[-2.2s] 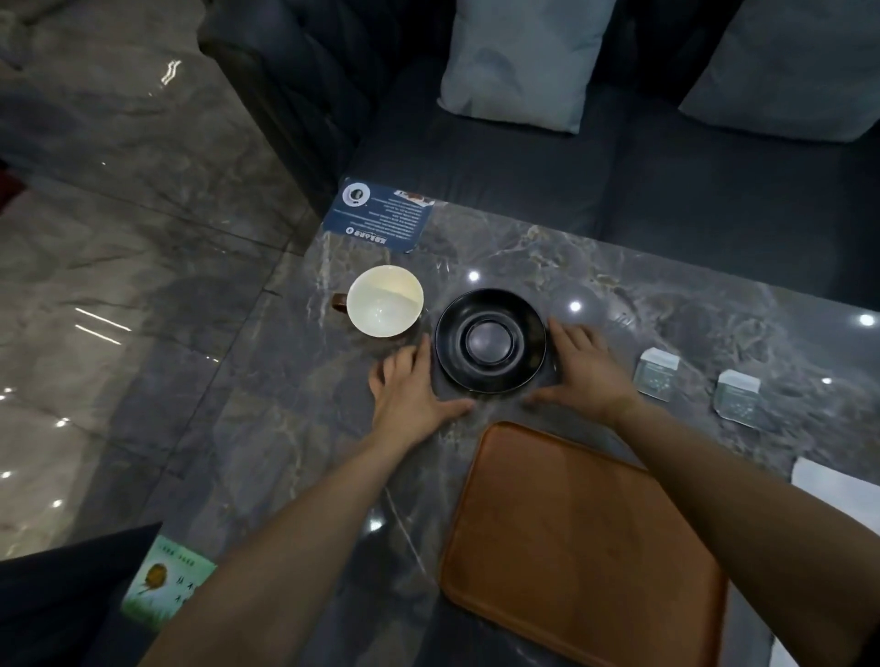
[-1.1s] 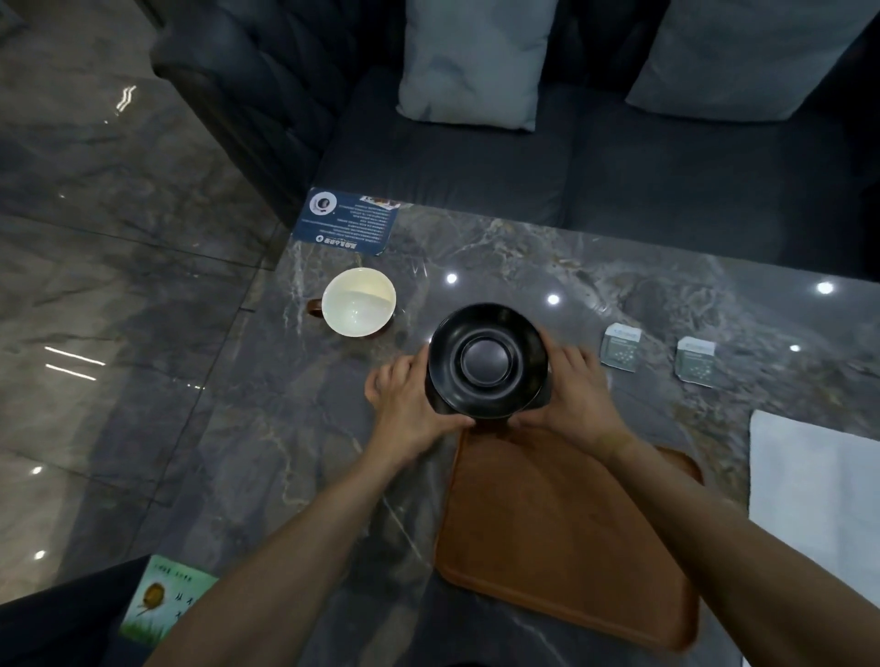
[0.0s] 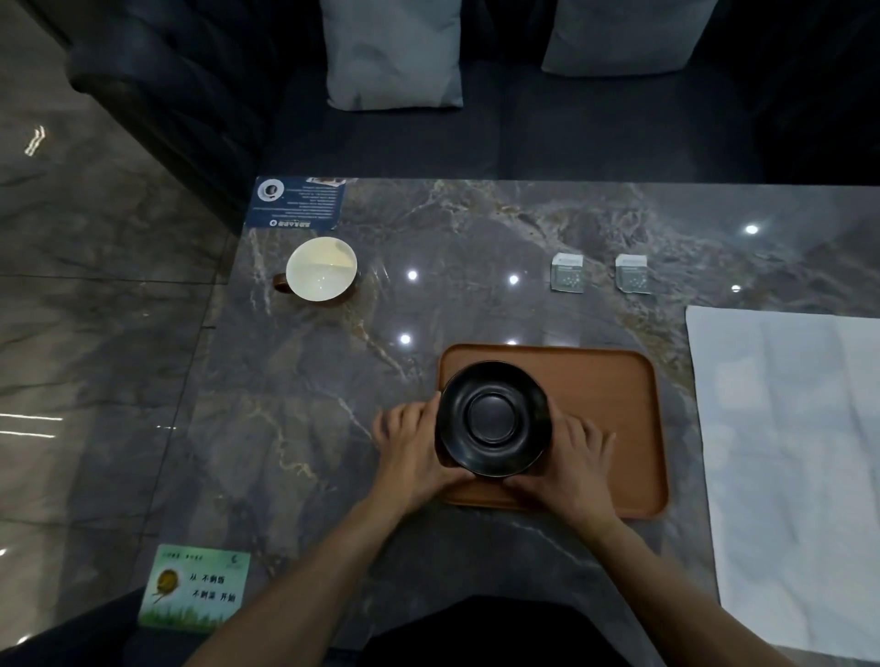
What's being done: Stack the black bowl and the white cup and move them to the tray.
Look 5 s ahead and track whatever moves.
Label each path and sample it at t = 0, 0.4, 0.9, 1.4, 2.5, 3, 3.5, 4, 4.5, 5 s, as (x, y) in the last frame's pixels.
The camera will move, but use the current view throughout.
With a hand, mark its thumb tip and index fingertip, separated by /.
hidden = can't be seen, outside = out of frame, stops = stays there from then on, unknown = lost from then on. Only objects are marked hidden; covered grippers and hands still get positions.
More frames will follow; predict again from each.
white cup with dark exterior: (322, 270) (322, 270) (322, 270) (322, 270) (322, 270) (321, 269) (334, 281) (399, 321) (483, 388) (499, 422)
left hand: (478, 471)/(440, 392) (472, 478)/(435, 396) (471, 476)/(435, 395) (462, 471)/(432, 397) (276, 288)/(269, 271) (287, 282)/(285, 277) (300, 301)/(297, 293) (361, 342)/(358, 328) (434, 396)/(434, 380) (450, 422)/(453, 407)
right hand: (502, 478)/(548, 399) (504, 486)/(546, 403) (509, 479)/(548, 401) (514, 467)/(549, 402) (356, 310)/(361, 250) (332, 311)/(342, 248) (339, 323)/(347, 254) (399, 368)/(415, 288) (476, 437)/(499, 354) (496, 473)/(516, 391)

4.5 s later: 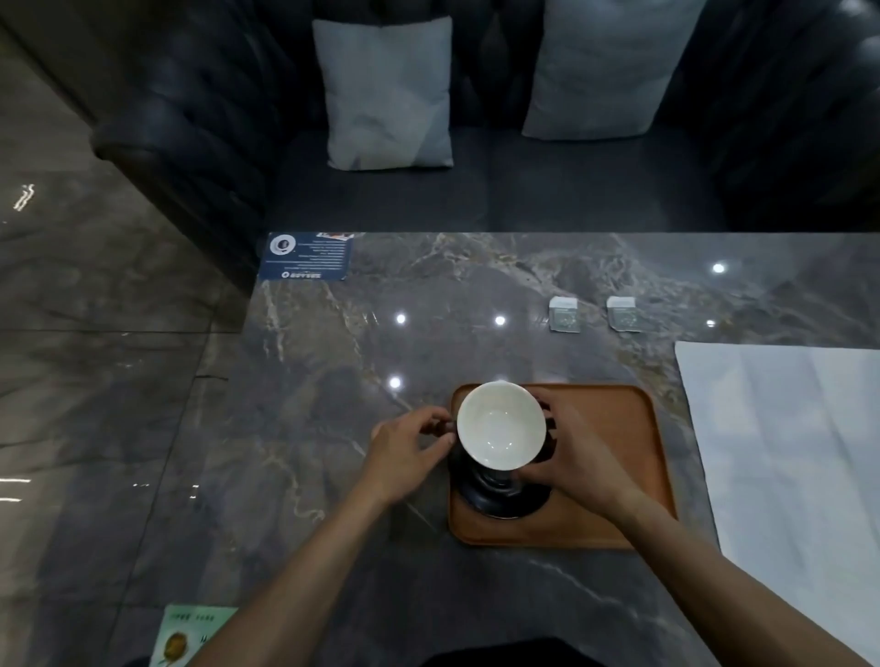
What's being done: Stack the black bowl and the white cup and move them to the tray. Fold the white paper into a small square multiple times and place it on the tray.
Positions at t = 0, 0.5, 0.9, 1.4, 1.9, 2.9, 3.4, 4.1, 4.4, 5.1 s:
white cup with dark exterior: (500, 425) (516, 458) (515, 456) (509, 457) stops
white paper napkin: (811, 481) (811, 481) (811, 481) (811, 481) (811, 481) (811, 481) (811, 481) (811, 481) (811, 481) (831, 526)
left hand: (453, 435)/(451, 419) (468, 460)/(469, 445) (464, 456)/(464, 441) (458, 456)/(457, 443) (459, 456)/(459, 442) (550, 585)/(529, 552) (707, 631)/(677, 588) outside/(803, 643) outside/(791, 666) outside
right hand: (499, 473)/(515, 392) (516, 509)/(530, 427) (517, 503)/(532, 424) (510, 506)/(526, 425) (513, 505)/(528, 425) (673, 588)/(670, 565) (859, 657)/(837, 621) outside outside outside

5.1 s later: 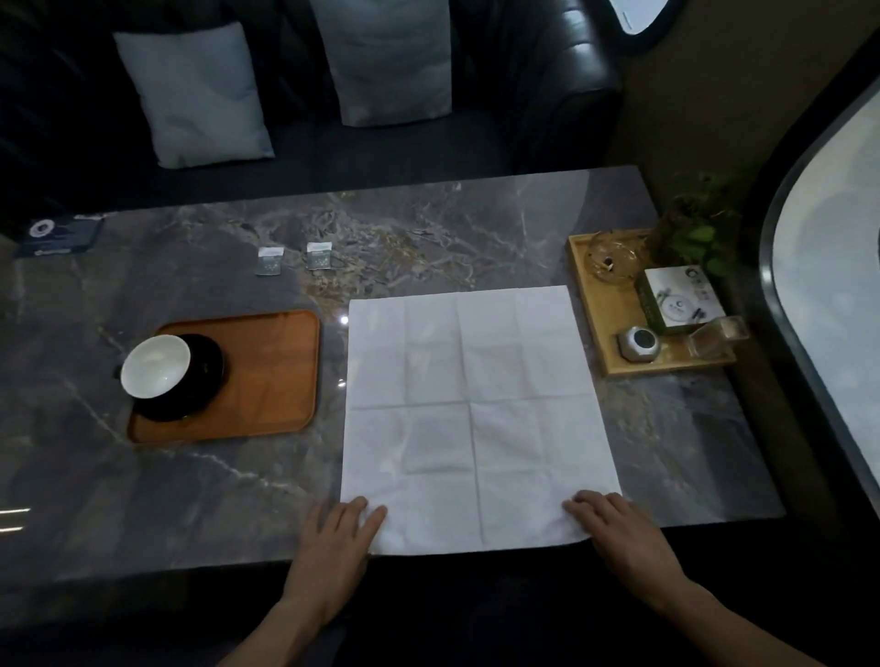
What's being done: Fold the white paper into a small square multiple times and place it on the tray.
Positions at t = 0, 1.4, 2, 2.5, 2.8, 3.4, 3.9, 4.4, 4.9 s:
white paper napkin: (470, 406) (470, 369) (464, 340) (460, 338) (459, 336) (461, 324) (455, 315) stops
left hand: (356, 570)/(369, 530) (338, 382)/(354, 368) (347, 324)/(351, 323) (344, 315)/(344, 322) (347, 309)/(346, 319) (360, 298)/(351, 301) (399, 319)/(392, 313) (455, 373)/(454, 345) (406, 368)/(405, 337)
right hand: (608, 557)/(579, 519) (591, 333)/(590, 332) (556, 283)/(552, 281) (554, 289)/(550, 290) (562, 295)/(556, 296) (564, 301)/(565, 306) (509, 334)/(514, 314) (467, 376)/(475, 344) (527, 385)/(546, 356)

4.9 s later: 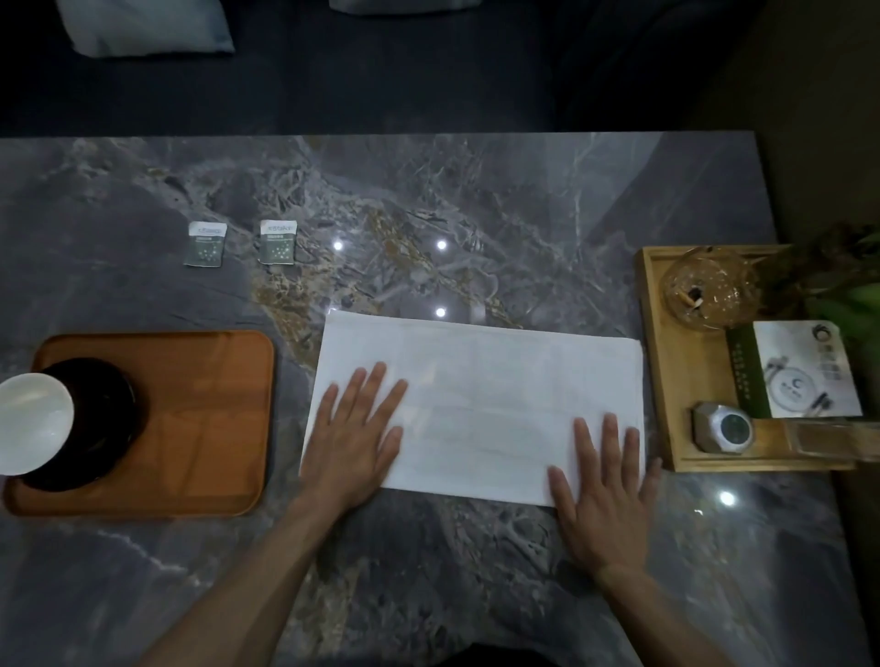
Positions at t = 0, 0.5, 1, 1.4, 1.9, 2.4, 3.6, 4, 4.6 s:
white paper napkin: (477, 406) (477, 406) (461, 401) (462, 403) (416, 411) (478, 419) (486, 397) (478, 400) (477, 396)
left hand: (394, 426)/(395, 379) (360, 418)/(348, 373) (337, 400)/(286, 372) (320, 396)/(315, 383) (247, 377)/(252, 362) (367, 350)/(359, 360) (521, 345)/(551, 333) (516, 329)/(542, 329) (530, 311)/(523, 312)
right hand: (559, 469)/(587, 424) (542, 446)/(566, 394) (565, 488)/(590, 439) (568, 489)/(591, 438) (566, 487)/(588, 437) (564, 488)/(589, 436) (544, 447)/(564, 431) (534, 454)/(554, 438) (544, 460)/(558, 483)

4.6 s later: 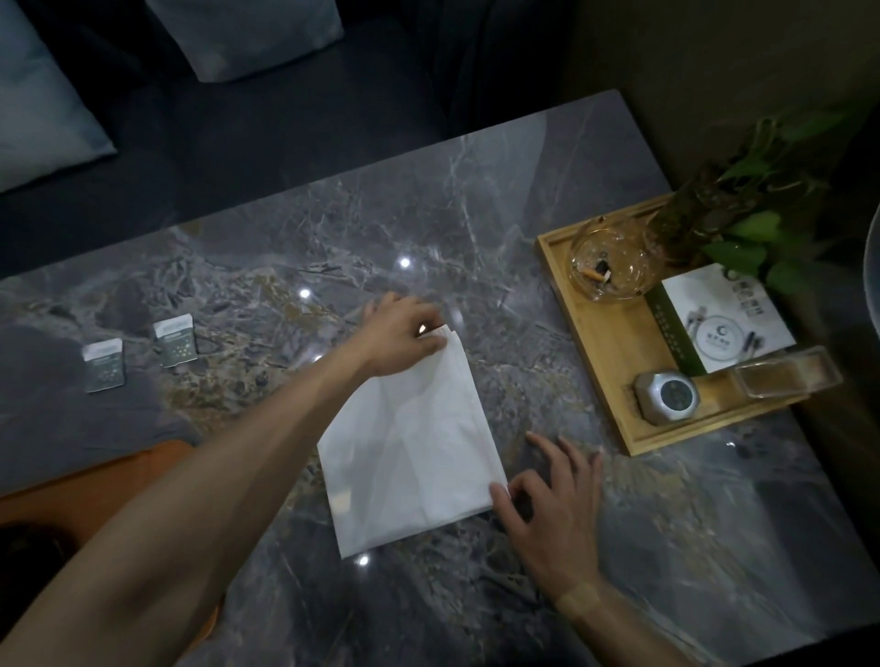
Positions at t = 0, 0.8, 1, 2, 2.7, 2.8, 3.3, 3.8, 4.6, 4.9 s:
white paper napkin: (410, 440) (412, 447) (409, 442) (409, 442) (409, 442) (409, 442) (409, 442) (411, 447) (402, 485) (412, 485)
left hand: (442, 335)/(434, 339) (438, 353)/(440, 329) (418, 415)/(411, 378) (372, 430)/(329, 386) (381, 486)/(348, 438) (382, 487)/(349, 438) (333, 404)/(323, 365) (329, 398)/(328, 382) (298, 483)/(302, 470) (321, 534)/(323, 519)
right hand: (497, 485)/(517, 504) (506, 506)/(521, 484) (472, 472)/(469, 430) (412, 465)/(412, 405) (417, 480)/(422, 414) (418, 480)/(423, 415) (442, 385)/(426, 326) (444, 386)/(439, 341) (477, 444)/(471, 432) (502, 498)/(490, 482)

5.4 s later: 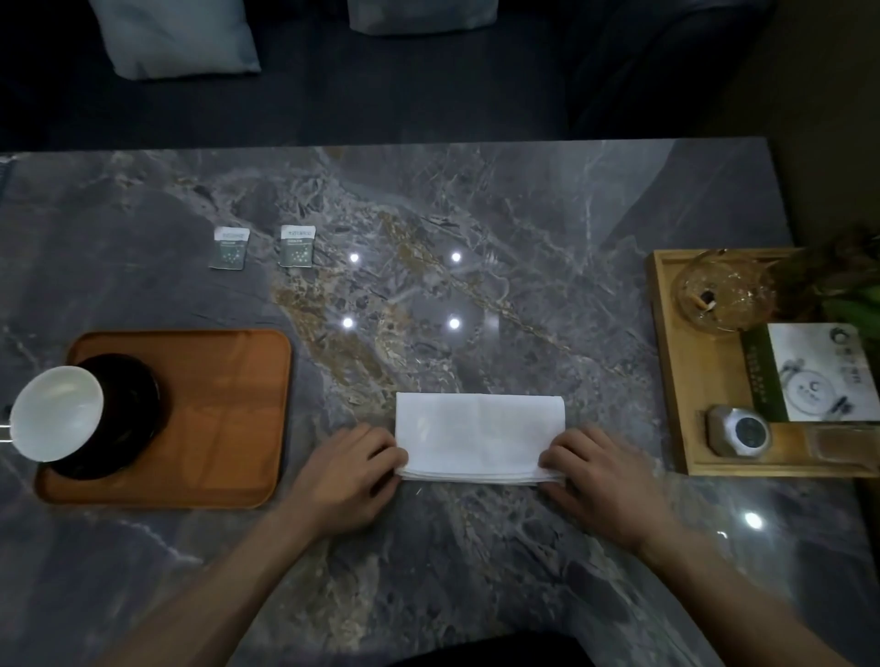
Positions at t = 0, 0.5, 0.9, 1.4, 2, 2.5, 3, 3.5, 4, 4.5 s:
white paper napkin: (480, 437) (477, 436) (477, 436) (477, 436) (477, 443) (509, 449) (536, 438) (526, 436) stops
left hand: (398, 474)/(399, 462) (471, 434)/(462, 390) (450, 434)/(435, 380) (432, 433)/(404, 375) (419, 442)/(392, 416) (461, 442)/(448, 418) (561, 435)/(547, 406) (558, 443)/(551, 411) (507, 447)/(496, 399) (501, 458)/(491, 399)
right hand: (545, 496)/(548, 472) (486, 433)/(495, 388) (490, 436)/(504, 385) (535, 455)/(566, 402) (556, 493)/(569, 442) (556, 497)/(567, 444) (559, 493)/(565, 443) (564, 497)/(572, 461) (516, 455)/(517, 406) (531, 454)/(538, 399)

